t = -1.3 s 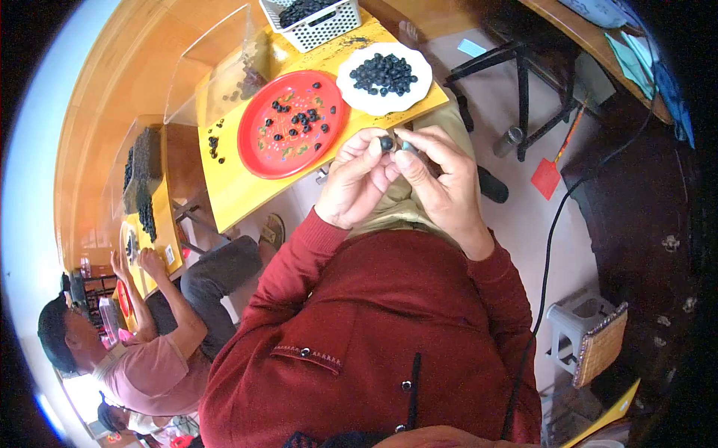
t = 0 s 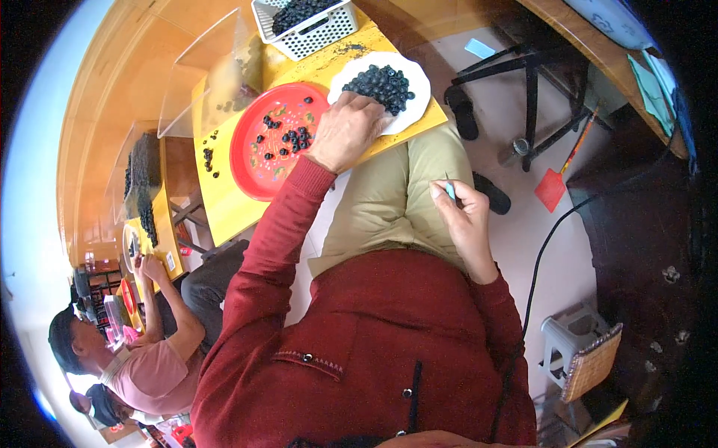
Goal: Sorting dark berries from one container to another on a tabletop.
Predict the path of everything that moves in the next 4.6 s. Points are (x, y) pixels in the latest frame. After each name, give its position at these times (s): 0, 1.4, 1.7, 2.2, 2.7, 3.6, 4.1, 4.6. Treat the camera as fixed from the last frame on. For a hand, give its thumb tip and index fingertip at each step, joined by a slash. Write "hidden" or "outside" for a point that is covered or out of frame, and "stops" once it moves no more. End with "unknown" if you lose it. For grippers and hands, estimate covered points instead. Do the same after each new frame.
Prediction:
small teal-handled knife: (451, 190) (410, 151) (399, 153) (390, 146) (374, 163) (383, 160) (390, 166) (416, 171)
dark round berry: hidden (374, 148) (369, 151) (363, 158) (359, 155) (357, 165) (366, 182) (308, 140)
left hand: (384, 119)/(379, 113) (361, 152)/(364, 141) (355, 157)/(362, 145) (353, 160)/(358, 150) (347, 158)/(352, 149) (344, 169)/(351, 160) (355, 184)/(361, 173) (304, 148)/(301, 139)
right hand: (435, 188)/(432, 189) (388, 154)/(388, 144) (375, 157)/(375, 148) (369, 153)/(365, 154) (365, 169)/(370, 146) (377, 169)/(377, 149) (373, 173)/(372, 174) (402, 172)/(397, 176)

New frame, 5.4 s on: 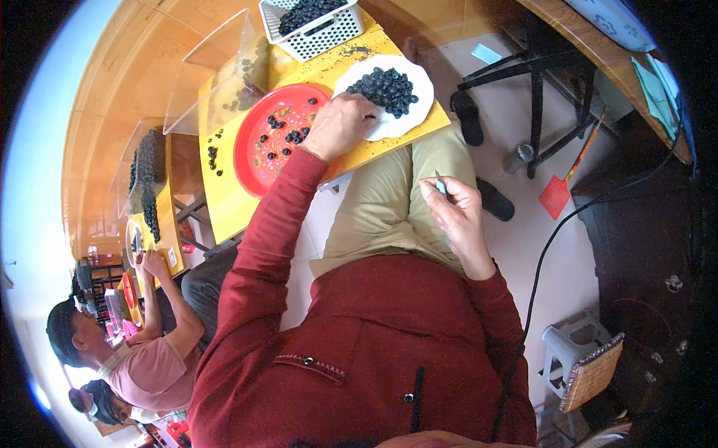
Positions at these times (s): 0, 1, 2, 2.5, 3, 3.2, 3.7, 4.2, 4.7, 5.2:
small teal-handled knife: (441, 188) (420, 164) (399, 172) (411, 175) (424, 178) (421, 182) (435, 188) (449, 201) (455, 203) (461, 206)
dark round berry: (370, 116) (373, 143) (383, 165) (379, 180) (387, 189) (382, 192) (306, 134) hidden hidden hidden
left hand: (371, 122)/(372, 117) (364, 150)/(369, 135) (377, 171)/(374, 157) (377, 186)/(355, 179) (383, 194)/(365, 186) (377, 198)/(361, 188) (304, 141)/(301, 134) (381, 116)/(388, 99) (391, 116)/(398, 107) (392, 118)/(399, 107)
right hand: (426, 187)/(420, 190) (405, 162)/(402, 157) (393, 179)/(397, 165) (420, 163)/(423, 155) (396, 179)/(398, 187) (394, 181)/(394, 190) (408, 188)/(408, 191) (425, 198)/(422, 200) unknown

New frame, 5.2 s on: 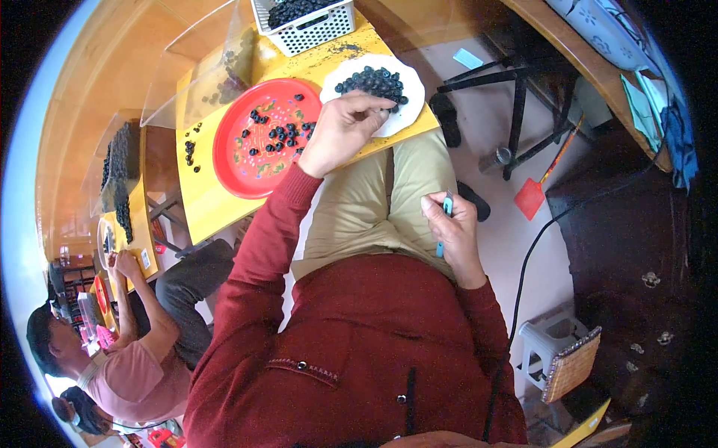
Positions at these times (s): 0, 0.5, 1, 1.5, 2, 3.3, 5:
small teal-handled knife: (448, 206) (423, 168) (393, 163) (370, 157) (361, 166) (407, 159) (392, 175)
dark round berry: (393, 109) (374, 137) (359, 149) (339, 150) (329, 152) (362, 162) (374, 174)
left hand: (383, 117)/(391, 107) (356, 136)/(368, 125) (344, 147)/(352, 137) (329, 151)/(336, 138) (318, 159)/(325, 146) (351, 168)/(355, 158) (360, 173)/(369, 164)
right hand: (426, 203)/(422, 207) (393, 161)/(395, 148) (361, 162)/(363, 140) (342, 163)/(341, 135) (330, 167)/(327, 145) (377, 160)/(373, 162) (391, 182)/(385, 160)

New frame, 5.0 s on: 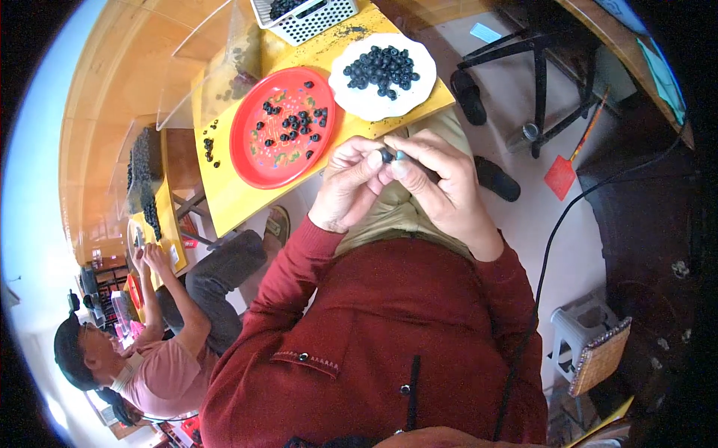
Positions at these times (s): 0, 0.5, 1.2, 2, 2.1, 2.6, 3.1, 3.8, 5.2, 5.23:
small teal-handled knife: (402, 156) (426, 162) (451, 172) (470, 178) (472, 178) (473, 179) (468, 161) (439, 158) (407, 146) (405, 145)
dark round berry: (385, 156) (375, 184) hidden hidden hidden hidden hidden hidden hidden hidden
dark round berry: hidden hidden hidden hidden hidden hidden (394, 93) (404, 136) (368, 147) (368, 147)
left hand: (370, 156)/(378, 146) (364, 181)/(369, 175) (371, 108)/(375, 98) (383, 106)/(393, 97) (384, 103)/(393, 92) (386, 101)/(392, 94) (389, 95)/(394, 93) (386, 132)/(400, 125) (354, 147)/(362, 138) (354, 146)/(362, 137)
right hand: (400, 163)/(394, 141) (399, 167)/(397, 169) (428, 171)/(424, 174) (447, 172)/(442, 176) (448, 172)/(444, 176) (451, 171)/(446, 175) (439, 154)/(439, 149) (400, 152)/(408, 130) (373, 148)/(373, 137) (372, 145)/(372, 136)

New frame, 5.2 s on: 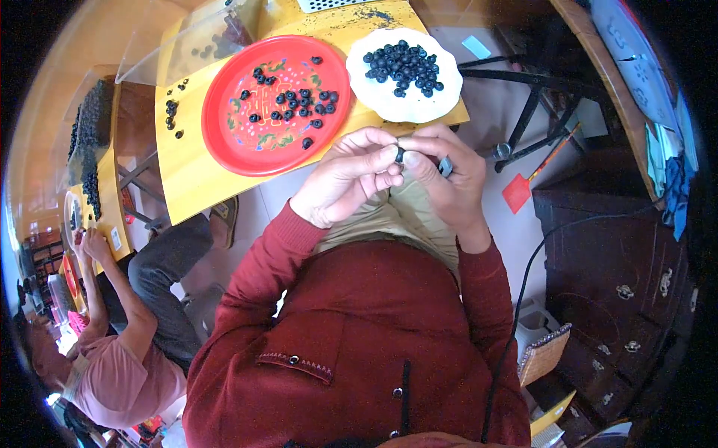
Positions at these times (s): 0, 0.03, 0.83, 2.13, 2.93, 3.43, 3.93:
small teal-handled knife: (444, 166) (443, 164) (443, 161) (427, 164) (457, 178) (454, 175) (462, 189)
dark round berry: (399, 155) (399, 154) (396, 149) (408, 147) (437, 169) hidden hidden
left hand: (383, 150)/(392, 142) (382, 150)/(391, 141) (380, 146)/(391, 137) (395, 146)/(408, 136) (419, 168)/(433, 159) (321, 119)/(321, 110) (382, 101)/(385, 89)
right hand: (407, 157)/(408, 145) (407, 155)/(407, 144) (409, 152)/(408, 139) (426, 173)/(429, 143) (442, 179)/(446, 158) (441, 175)/(435, 162) (449, 186)/(446, 175)

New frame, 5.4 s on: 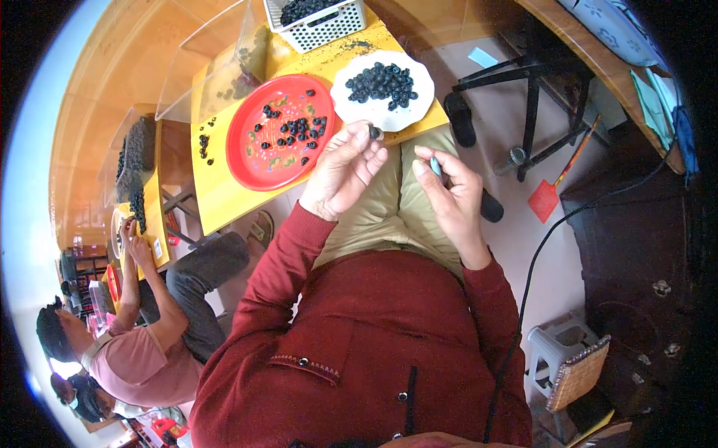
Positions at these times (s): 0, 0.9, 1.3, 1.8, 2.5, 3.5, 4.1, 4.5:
small teal-handled knife: (435, 167) (415, 154) (424, 161) (443, 190) (460, 205) (456, 199) (429, 176) (402, 178)
dark round berry: (374, 132) (388, 158) (380, 147) (305, 120) hidden hidden hidden hidden
dark round berry: (392, 105) (392, 105) (392, 105) (392, 105) (393, 109) (368, 126) (364, 157) (358, 176)
left hand: (359, 134)/(369, 125) (373, 158)/(383, 152) (364, 146)/(374, 141) (302, 125)/(299, 119) (392, 115)/(388, 104) (356, 127)/(366, 115) (352, 153)/(362, 143) (356, 175)/(365, 165)
right hand: (418, 166)/(418, 153) (400, 158)/(393, 154) (410, 166)/(405, 155) (431, 191)/(427, 184) (449, 204)/(446, 196) (443, 200)/(440, 190) (406, 178)/(408, 165) (372, 177)/(369, 166)

